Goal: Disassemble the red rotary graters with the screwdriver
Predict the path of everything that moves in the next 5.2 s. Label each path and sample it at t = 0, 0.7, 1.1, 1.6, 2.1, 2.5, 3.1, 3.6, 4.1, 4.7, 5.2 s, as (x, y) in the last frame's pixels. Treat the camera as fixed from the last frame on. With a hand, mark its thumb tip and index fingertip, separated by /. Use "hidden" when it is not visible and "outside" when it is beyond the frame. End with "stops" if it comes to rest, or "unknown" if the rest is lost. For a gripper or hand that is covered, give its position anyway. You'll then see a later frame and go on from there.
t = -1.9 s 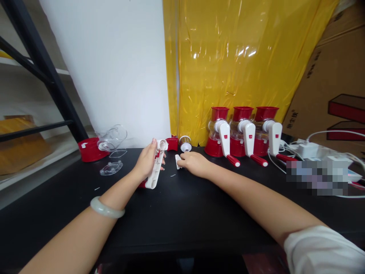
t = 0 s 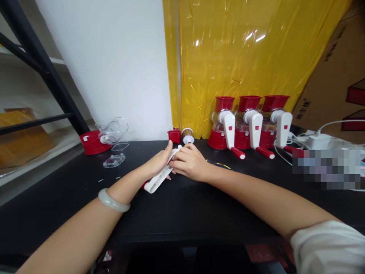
white crank handle with red grip: (161, 176) (161, 174) (160, 170) (160, 169) (159, 169) (160, 173) (163, 172) (168, 169) stops
black and yellow screwdriver: (218, 164) (218, 164) (218, 164) (218, 164) (218, 164) (218, 164) (218, 164) (218, 164) (218, 164) (199, 157) (197, 157)
small metal screw: (175, 167) (175, 167) (175, 167) (173, 186) (180, 168) stops
left hand: (176, 143)/(181, 162) (177, 144)/(179, 161) (175, 143)/(172, 157) (173, 141)/(172, 153) (171, 139)/(172, 153) (174, 141)/(178, 156) (178, 144)/(181, 159) (185, 160)/(183, 155) (182, 163)/(181, 162) (180, 166)/(179, 163) (178, 164)/(176, 165)
right hand: (172, 168)/(170, 165) (172, 168)/(170, 166) (165, 203)/(169, 188) (173, 188)/(175, 184) (173, 160)/(171, 159) (173, 162)/(173, 162) (172, 165)/(175, 152) (180, 161)/(184, 149) (196, 164)/(193, 154) (206, 165)/(202, 161) (202, 162)/(196, 160)

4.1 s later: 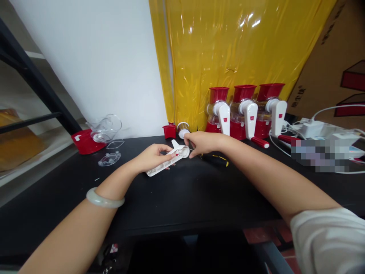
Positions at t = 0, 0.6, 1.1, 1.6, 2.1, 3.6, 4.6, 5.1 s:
white crank handle with red grip: (165, 164) (164, 164) (163, 163) (162, 165) (161, 163) (147, 146) (86, 155) (84, 163)
white crank cover plate: (175, 144) (175, 144) (175, 144) (175, 144) (175, 144) (176, 147) (169, 144) (161, 155)
black and yellow screwdriver: (214, 156) (193, 150) (191, 151) (187, 154) (188, 151) hidden hidden hidden
small red latch clip: (177, 155) (175, 156) (173, 155) hidden hidden (168, 165) stops
left hand: (177, 157)/(177, 157) (175, 160)/(175, 158) (173, 158)/(172, 160) (172, 160)/(171, 161) (173, 156)/(171, 160) (156, 133)/(155, 140) (99, 151)/(82, 162) (148, 157)/(148, 146)
right hand: (191, 158)/(188, 148) (202, 158)/(197, 154) (198, 155)/(192, 154) (187, 159)/(186, 158) (191, 155)/(189, 152) (179, 155)/(179, 150) (182, 149)/(179, 149) (179, 152)/(175, 154)

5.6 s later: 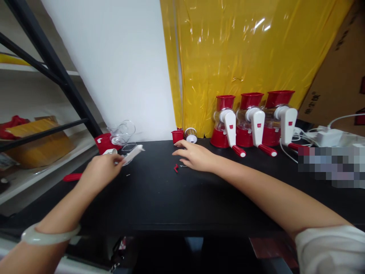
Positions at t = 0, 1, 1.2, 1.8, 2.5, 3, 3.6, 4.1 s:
white crank handle with red grip: (77, 177) (77, 177) (77, 177) (77, 177) (88, 168) (93, 165) stops
white crank cover plate: (132, 155) (104, 157) (103, 157) (103, 158) (100, 159) (97, 160) stops
left hand: (120, 163)/(116, 164) (108, 164)/(97, 167) (111, 160)/(95, 161) (107, 163)/(100, 160) unknown
right hand: (182, 160)/(174, 155) (183, 160)/(177, 156) (183, 160)/(177, 156) (183, 160)/(178, 156) (182, 160)/(178, 156) (182, 163)/(177, 161) (175, 155)/(172, 146) (166, 168)/(166, 147)

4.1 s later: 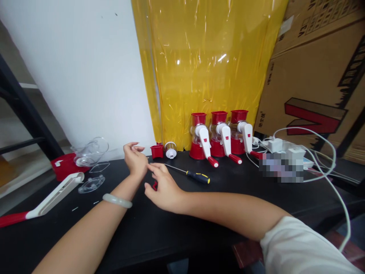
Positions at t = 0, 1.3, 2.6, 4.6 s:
rotary grater body, red base and clear housing: (197, 146) (198, 146) (196, 146) (159, 158)
red food pusher: (198, 119) (198, 119) (193, 119) (137, 116)
white crank handle with red grip: (205, 143) (205, 148) (204, 146) (137, 158)
perforated steel grater drum: hidden hidden (193, 131) (151, 131)
left hand: (134, 148)/(137, 144) (134, 149)/(135, 146) (142, 151)/(144, 148) (160, 148)/(151, 139)
right hand: (143, 189)/(143, 166) (194, 128)/(203, 117) (196, 131)/(203, 124) (168, 144)/(167, 142)

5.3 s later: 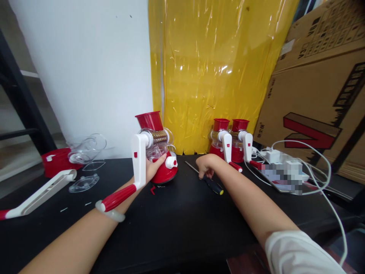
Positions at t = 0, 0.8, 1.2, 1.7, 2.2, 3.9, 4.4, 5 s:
black and yellow screwdriver: (209, 180) (229, 172) stops
rotary grater body, red base and clear housing: (161, 162) (175, 169) (183, 156) (181, 160) (180, 166) hidden (181, 164) (181, 165)
red food pusher: (149, 121) (173, 127) (188, 121) (183, 129) (184, 133) (154, 157) (152, 157) hidden
white crank handle with red grip: (139, 161) (151, 165) (163, 147) (161, 153) (159, 161) hidden (161, 158) (158, 165)
perforated steel grater drum: (160, 137) (177, 145) (187, 137) (182, 142) (182, 148) hidden (183, 147) (183, 148)
left hand: (164, 154)/(153, 144) (179, 163)/(173, 152) (156, 149)/(160, 147) (141, 144)/(143, 143) (183, 128)/(184, 126) (156, 161)/(152, 161) (154, 161)/(154, 156) (173, 137)/(170, 144)
right hand: (198, 184)/(200, 175) (184, 135)/(181, 143) (195, 127)/(194, 135) (189, 133)/(189, 142) (190, 137)/(189, 145) unknown

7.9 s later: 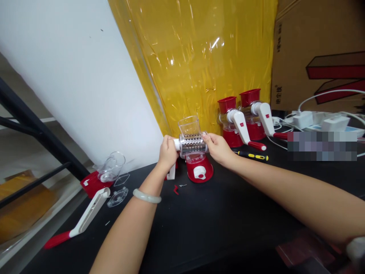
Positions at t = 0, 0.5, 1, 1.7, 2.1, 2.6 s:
right hand: (202, 134)/(204, 145) (202, 134)/(207, 146) (202, 134)/(206, 145) (202, 134)/(207, 146) (197, 146)/(194, 141) (195, 152)/(191, 146)

